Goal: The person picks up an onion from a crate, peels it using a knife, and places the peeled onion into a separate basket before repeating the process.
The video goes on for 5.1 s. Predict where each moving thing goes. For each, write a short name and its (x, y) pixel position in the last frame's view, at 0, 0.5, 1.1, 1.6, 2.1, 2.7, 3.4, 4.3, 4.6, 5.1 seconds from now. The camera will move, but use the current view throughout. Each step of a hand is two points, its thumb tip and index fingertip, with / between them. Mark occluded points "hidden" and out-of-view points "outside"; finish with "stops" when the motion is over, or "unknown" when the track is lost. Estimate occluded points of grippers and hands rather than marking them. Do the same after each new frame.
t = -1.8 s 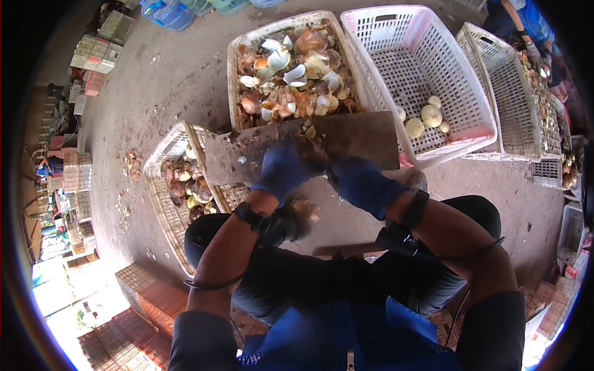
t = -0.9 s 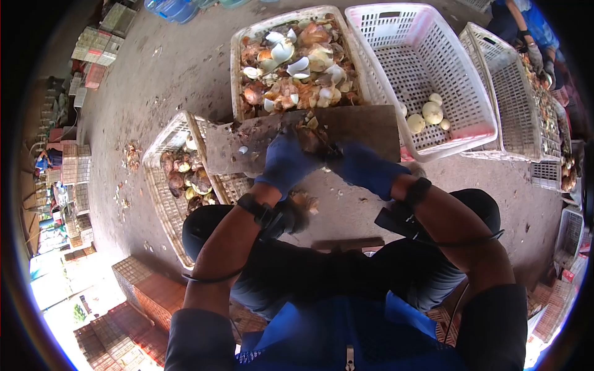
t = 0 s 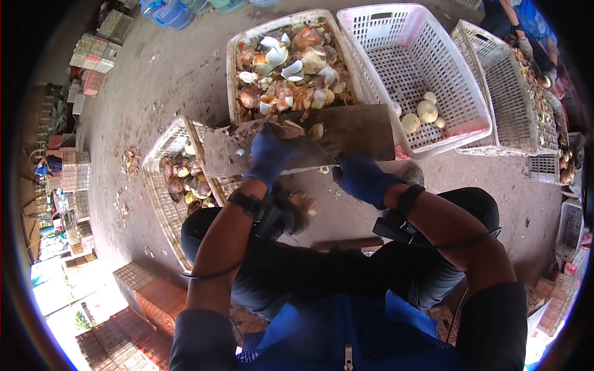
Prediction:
large onion: (287, 133) (264, 108) (280, 111) (273, 115) (260, 109) (246, 114) (256, 119) (193, 106) (211, 85) (194, 94)
knife: (327, 155) (326, 136) (315, 97) (301, 92) (301, 92) (314, 68) (314, 127) hidden hidden hidden
left hand: (301, 141)/(279, 132) (286, 118)/(266, 92) (287, 123)/(282, 99) (277, 121)/(277, 105) (251, 106)/(264, 97) (226, 115)/(254, 92) (238, 106)/(264, 94) (184, 107)/(193, 87) (208, 81)/(217, 69) (194, 89)/(205, 80)
right hand: (336, 170)/(343, 171) (333, 156)/(339, 155) (311, 134)/(315, 109) (302, 124)/(306, 117) (314, 115)/(320, 112) (321, 97)/(317, 92) (321, 130)/(330, 111) (310, 159)/(306, 158) (297, 153)/(294, 154) (295, 147)/(293, 150)

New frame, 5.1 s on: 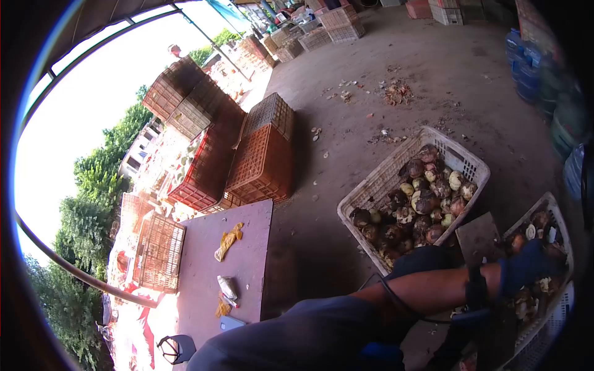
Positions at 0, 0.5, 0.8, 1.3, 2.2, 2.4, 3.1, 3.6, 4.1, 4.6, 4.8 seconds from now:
large onion: (551, 258) (556, 270) (552, 272) (552, 267) (553, 273) (552, 272) (551, 272) (551, 277) (550, 278) (547, 292) (535, 313)
left hand: (558, 269)/(556, 260) (563, 273)/(566, 270) (559, 277)/(561, 276) (560, 270)/(564, 266) (563, 270)/(566, 268) (561, 269)/(565, 264) (560, 267)/(564, 267) (561, 271)/(563, 271) (560, 272)/(562, 271) (557, 289)/(559, 289) (543, 316)/(549, 306)
right hand: (482, 297)/(480, 297) (462, 335)/(460, 337) (459, 339)/(457, 342) (456, 340)/(454, 343) (459, 350)/(455, 343) (448, 357)/(444, 349) (461, 359)/(462, 361) (465, 355)/(467, 354) (467, 361)/(471, 354) unknown

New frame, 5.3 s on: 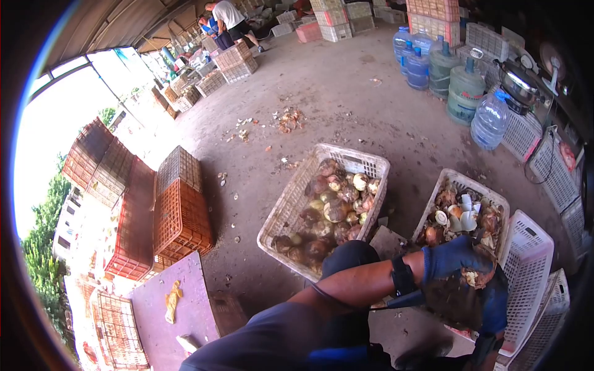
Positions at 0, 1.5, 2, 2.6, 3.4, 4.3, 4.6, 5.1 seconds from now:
large onion: (476, 269) (471, 237) (468, 247) (473, 254) (471, 255) (479, 251) (474, 242) (471, 222)
knife: hidden (477, 263) (467, 271) (476, 277) (475, 276) (478, 273) (477, 263) (486, 259)
left hand: (488, 268)/(492, 266) (475, 217)/(484, 224) (474, 241)/(478, 236) (480, 236)/(486, 244) (482, 239)/(485, 246) (483, 224)/(492, 238) (479, 214)/(495, 225) (478, 220)/(477, 212)
right hand: (487, 277)/(484, 261) (477, 288)/(483, 276) (464, 289)/(474, 276) (475, 294)/(482, 280) (475, 287)/(480, 281) (471, 288)/(466, 283) (472, 274)/(459, 276) (477, 268)/(457, 275)

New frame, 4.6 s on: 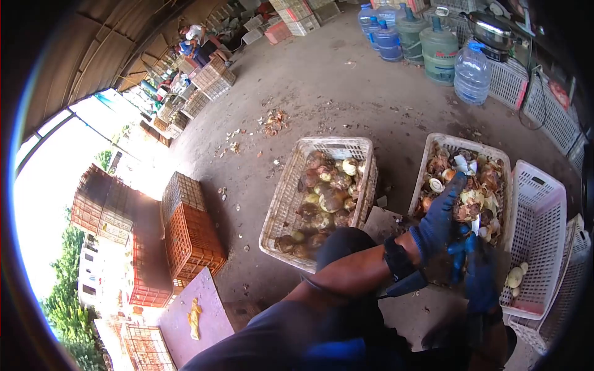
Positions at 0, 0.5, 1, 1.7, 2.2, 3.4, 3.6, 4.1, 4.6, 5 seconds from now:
large onion: (464, 206) (458, 183) (463, 187) (469, 207) (471, 215) (475, 230) (469, 237) (471, 247) (466, 232) (469, 233)
knife: (475, 228) (485, 221) (495, 214) (493, 214) (496, 220) (514, 212) (492, 228) (512, 213) (506, 219) (493, 230)
left hand: (462, 173)/(486, 182) (464, 180)/(463, 171) (464, 177)/(475, 173) (484, 214)/(471, 191) (483, 221)/(477, 206) (479, 243)/(484, 219) (469, 249)/(476, 231) (469, 261)/(477, 239) (469, 237)/(473, 216) (472, 244)/(476, 224)
right hand: (471, 241)/(459, 246) (475, 234)/(453, 245) (483, 232)/(476, 224) (472, 232)/(473, 225) (481, 238)/(474, 242) (496, 231)/(512, 215) (482, 247)/(496, 223) (499, 230)/(508, 225) (491, 240)/(493, 235) (484, 247)/(491, 237)

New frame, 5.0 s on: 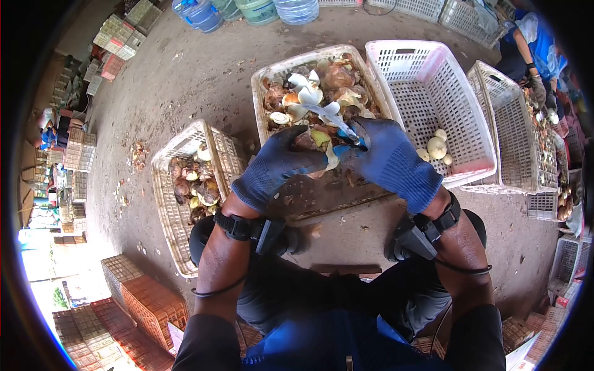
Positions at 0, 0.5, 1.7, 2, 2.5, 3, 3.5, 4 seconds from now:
large onion: (314, 147) (313, 146) (296, 131) (275, 122) (308, 144) (316, 147) (316, 147) (313, 154)
knife: (342, 126) (355, 109) (329, 145) (352, 130) (332, 127) (331, 133) (333, 128) (333, 136)
left hand: (321, 158)/(321, 132) (328, 164)/(323, 126) (297, 129)/(301, 118) (261, 118)/(275, 108) (320, 147)/(313, 128) (328, 160)/(319, 134) (331, 162)/(323, 140) (325, 164)/(321, 140)
right hand: (340, 152)/(347, 135) (353, 131)/(365, 123) (337, 163)/(348, 161) (351, 162)/(360, 157) (329, 155)/(341, 136) (336, 162)/(344, 141) (343, 154)/(343, 133) (337, 165)/(338, 136)

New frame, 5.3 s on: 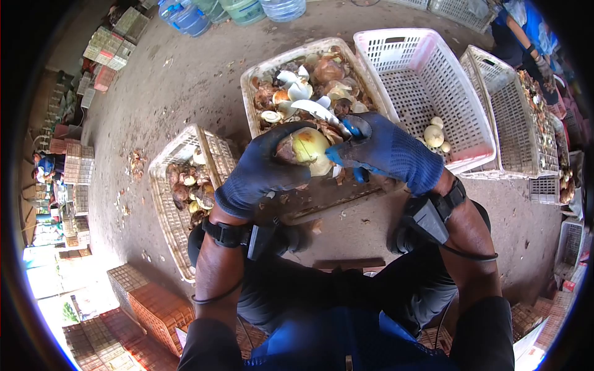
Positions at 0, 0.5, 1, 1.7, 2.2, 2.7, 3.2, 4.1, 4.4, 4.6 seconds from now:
knife: (328, 117) (338, 94) (348, 87) (328, 105) (323, 126) (318, 131) (328, 110) (330, 109) stops
left hand: (309, 174)/(311, 129) (304, 159)/(307, 115) (284, 136)/(305, 121) (309, 159)/(304, 115) (319, 168)/(310, 128) (324, 169)/(311, 136) (324, 168)/(311, 131) (306, 153)/(306, 120) (305, 157)/(307, 124) (299, 155)/(303, 121)
right hand: (333, 153)/(341, 149) (333, 133)/(329, 121) (335, 122)/(339, 115) (323, 145)/(335, 131) (328, 162)/(338, 138) (330, 162)/(332, 140) (329, 144)/(333, 127) (329, 151)/(332, 139) (330, 153)/(334, 138) (329, 151)/(331, 133)

